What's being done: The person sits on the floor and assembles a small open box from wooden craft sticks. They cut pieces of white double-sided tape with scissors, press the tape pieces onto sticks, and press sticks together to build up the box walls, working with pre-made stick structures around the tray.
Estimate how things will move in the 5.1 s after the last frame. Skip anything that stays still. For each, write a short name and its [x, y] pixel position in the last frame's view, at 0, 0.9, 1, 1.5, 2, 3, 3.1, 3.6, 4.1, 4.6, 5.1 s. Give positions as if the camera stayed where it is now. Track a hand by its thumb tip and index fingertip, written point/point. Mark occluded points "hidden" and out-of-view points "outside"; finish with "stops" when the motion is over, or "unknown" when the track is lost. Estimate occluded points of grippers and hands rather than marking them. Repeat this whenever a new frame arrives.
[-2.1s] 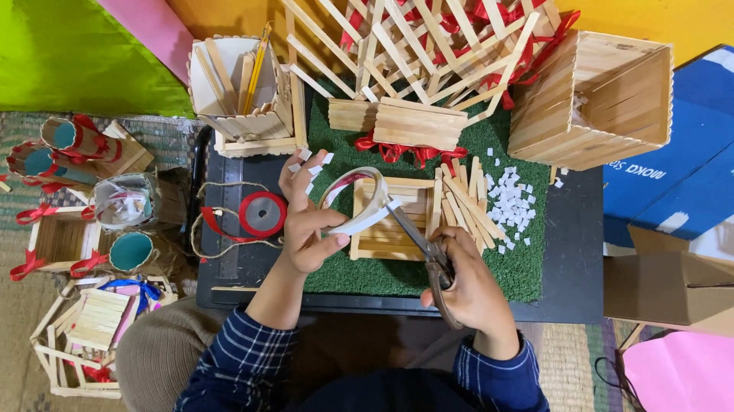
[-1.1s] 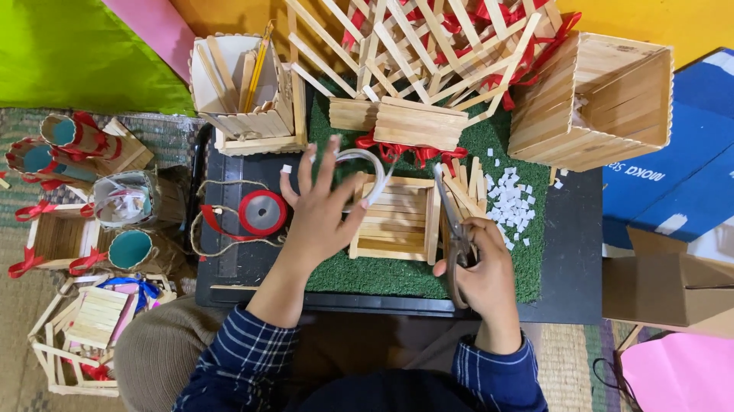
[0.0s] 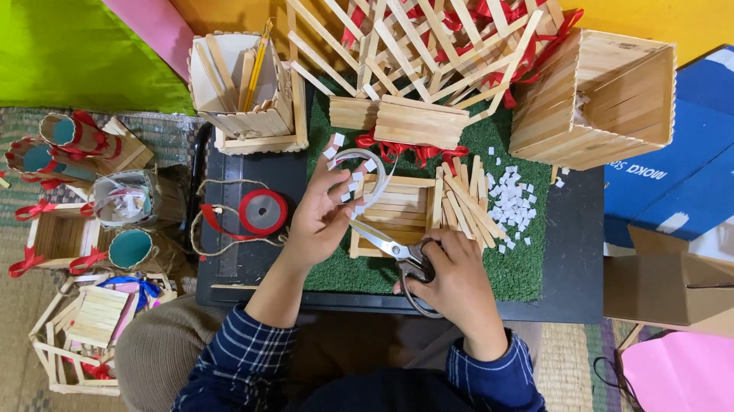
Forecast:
white double-sided tape roll: [357, 180] [352, 187] [352, 187] [364, 187] [373, 192] [320, 176] [317, 175] [313, 180] stops
dark-handled metal scissors: [405, 255] [441, 243] [443, 244] [437, 245] [438, 250] [456, 235] [456, 236] [428, 246] [406, 259] [403, 262] [547, 232]
left hand: [354, 205]/[350, 173] [348, 199]/[350, 200] [346, 197]/[347, 198] [357, 210]/[359, 206] [360, 218]/[366, 213] [347, 182]/[340, 193] [346, 181]/[339, 194] [306, 189]/[305, 146] [349, 233]/[341, 164] [348, 220]/[343, 190] [328, 179]/[338, 161]
right hand: [409, 281]/[421, 256] [411, 292]/[443, 255] [417, 297]/[440, 249] [414, 294]/[438, 248] [417, 304]/[435, 259] [423, 269]/[454, 243] [422, 270]/[454, 246] [408, 283]/[442, 258] [409, 289]/[421, 261] [411, 295]/[421, 264] [530, 259]/[566, 249]

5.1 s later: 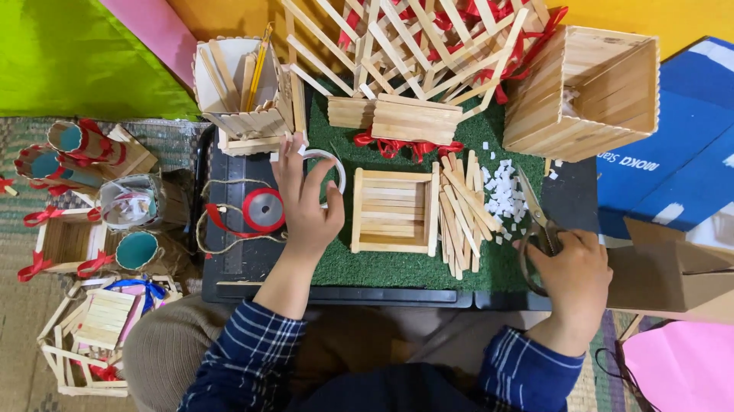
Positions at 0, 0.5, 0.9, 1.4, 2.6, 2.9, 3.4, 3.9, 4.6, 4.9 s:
wooden craft stick: hidden hidden hidden hidden [342, 200] [348, 208] [365, 230] [316, 215] [363, 207] [364, 208]
left hand: [327, 177]/[335, 158] [317, 188]/[335, 170] [315, 193]/[336, 174] [309, 193]/[331, 174] [350, 184]/[365, 133] [365, 202]/[372, 145] [393, 226]/[408, 183] [354, 197]/[331, 143] [378, 191]/[377, 207] [379, 192]/[382, 202]
right hand: [524, 249]/[558, 238] [536, 244]/[564, 249] [485, 226]/[487, 213] [485, 229]/[495, 217] [390, 203]/[392, 194] [417, 181]/[408, 176] [416, 193]/[413, 191] [433, 183]/[429, 189] [409, 192]/[424, 168] [420, 191]/[419, 193]

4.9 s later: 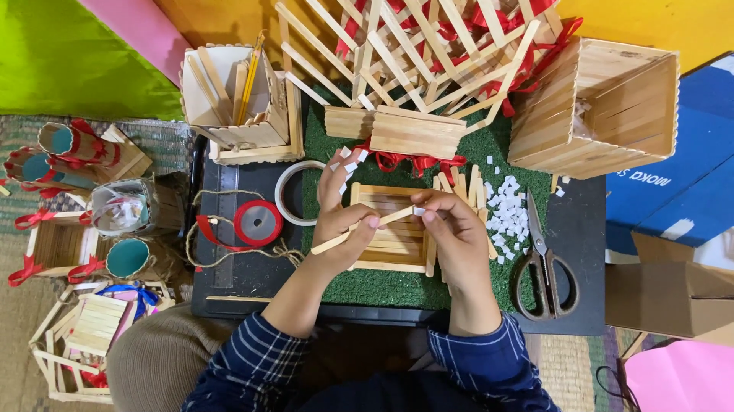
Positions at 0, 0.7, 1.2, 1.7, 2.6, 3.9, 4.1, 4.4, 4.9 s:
wooden craft stick: [365, 229] [367, 232] [371, 235] [370, 239] [332, 230] [355, 243] [357, 234] [376, 225] [432, 197]
small white tape piece: [419, 212] [415, 214] hidden hidden [379, 235] hidden hidden hidden hidden
small white tape piece: hidden hidden hidden hidden hidden [383, 210] [399, 205] [433, 198] [549, 203]
left hand: [382, 215]/[384, 224] [385, 215]/[386, 224] [394, 227]/[394, 227] [394, 233]/[392, 230] [336, 219]/[354, 190] [378, 228]/[374, 185] [385, 230]/[387, 191] [385, 222]/[394, 230] [374, 216]/[350, 160]
right hand: [426, 211]/[424, 212] [420, 215]/[420, 217] [419, 214]/[422, 215] [417, 216]/[449, 202] [399, 215]/[396, 213] [381, 250]/[386, 208] [387, 247]/[403, 206] [409, 228]/[436, 192] [495, 220]/[548, 195]

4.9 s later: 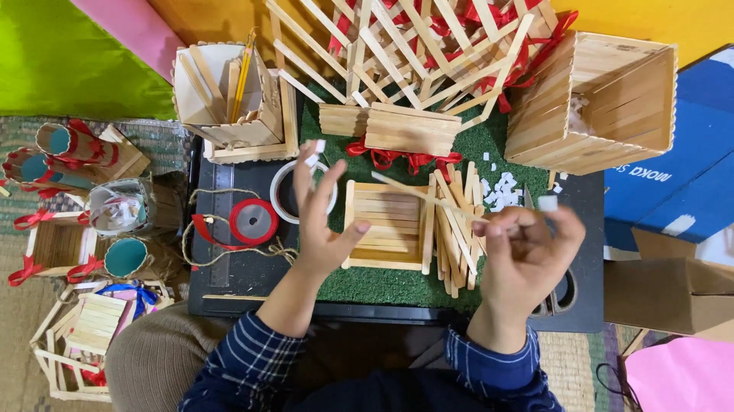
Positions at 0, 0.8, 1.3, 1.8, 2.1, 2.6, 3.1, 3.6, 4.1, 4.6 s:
wooden craft stick: [430, 197] [348, 231] [344, 223] [355, 233] [360, 237] [362, 239] [344, 218] [338, 207] [338, 210] [345, 225]
small white tape piece: hidden [295, 233] [292, 233] [307, 249] [312, 259] [316, 262] [298, 224] [291, 202] [289, 204] [301, 229]
small white tape piece: [548, 203] [428, 189] [418, 212] [405, 218] [408, 216] [408, 215] [391, 212] [384, 211] [386, 216] [388, 221]
left hand: [372, 216]/[348, 160] [365, 225]/[398, 177] [368, 211]/[392, 211] [383, 219]/[401, 216] [386, 224]/[405, 216] [386, 227]/[405, 218] [369, 204]/[384, 211] [357, 195]/[361, 172] [359, 198]/[366, 180] [379, 216]/[381, 227]
right hand: [493, 220]/[547, 195] [408, 230]/[431, 194] [425, 219]/[423, 214] [409, 222]/[411, 224] [410, 222]/[412, 224] [408, 222]/[415, 218] [401, 211]/[398, 207] [389, 212]/[385, 203] [387, 216]/[388, 212] [397, 219]/[391, 212]

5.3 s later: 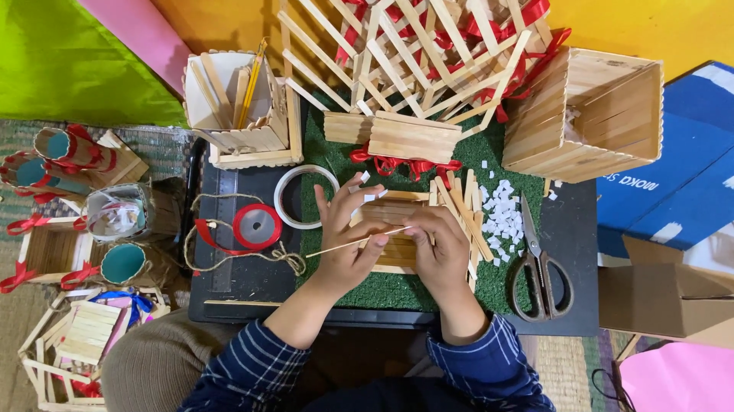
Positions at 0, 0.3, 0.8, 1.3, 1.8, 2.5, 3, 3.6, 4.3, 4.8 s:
right hand: [409, 224]/[404, 222] [409, 223]/[407, 212] [402, 232]/[406, 217] [399, 236]/[405, 223] [394, 240]/[402, 223] [399, 240]/[407, 223] [396, 234]/[396, 219] [409, 225]/[394, 217] [411, 226]/[398, 211] [406, 236]/[404, 222]

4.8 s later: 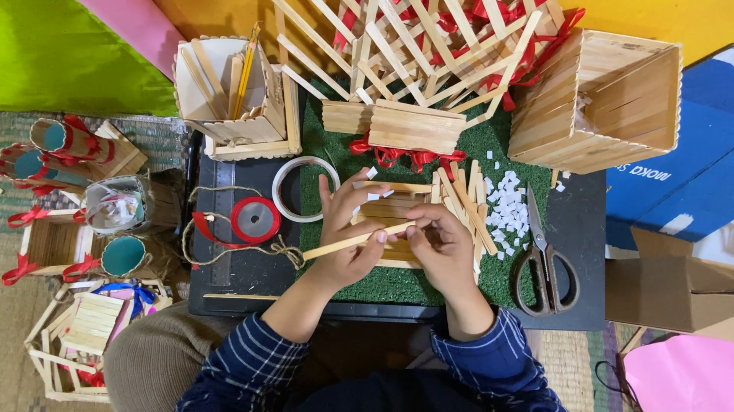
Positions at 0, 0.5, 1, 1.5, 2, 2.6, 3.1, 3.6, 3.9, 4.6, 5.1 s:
wooden craft stick: [359, 239] [385, 257] [378, 247] [372, 253] [375, 253] [373, 258] [373, 255] [375, 258] [393, 243] [377, 241] [356, 222]
left hand: [389, 229]/[395, 240] [396, 242]/[392, 247] [400, 234]/[387, 247] [396, 232]/[384, 243] [397, 233]/[385, 244] [398, 240]/[389, 254] [397, 239]/[388, 254] [400, 241]/[391, 255] [403, 233]/[396, 225] [391, 230]/[392, 238] [363, 208]/[362, 222]
right hand: [409, 231]/[407, 216] [423, 226]/[419, 211] [404, 228]/[399, 224] [406, 229]/[396, 229] [399, 231]/[397, 230] [401, 234]/[396, 236] [400, 233]/[396, 234] [401, 231]/[400, 236] [425, 221]/[421, 225] [485, 192]/[487, 188] [538, 192]/[531, 189]

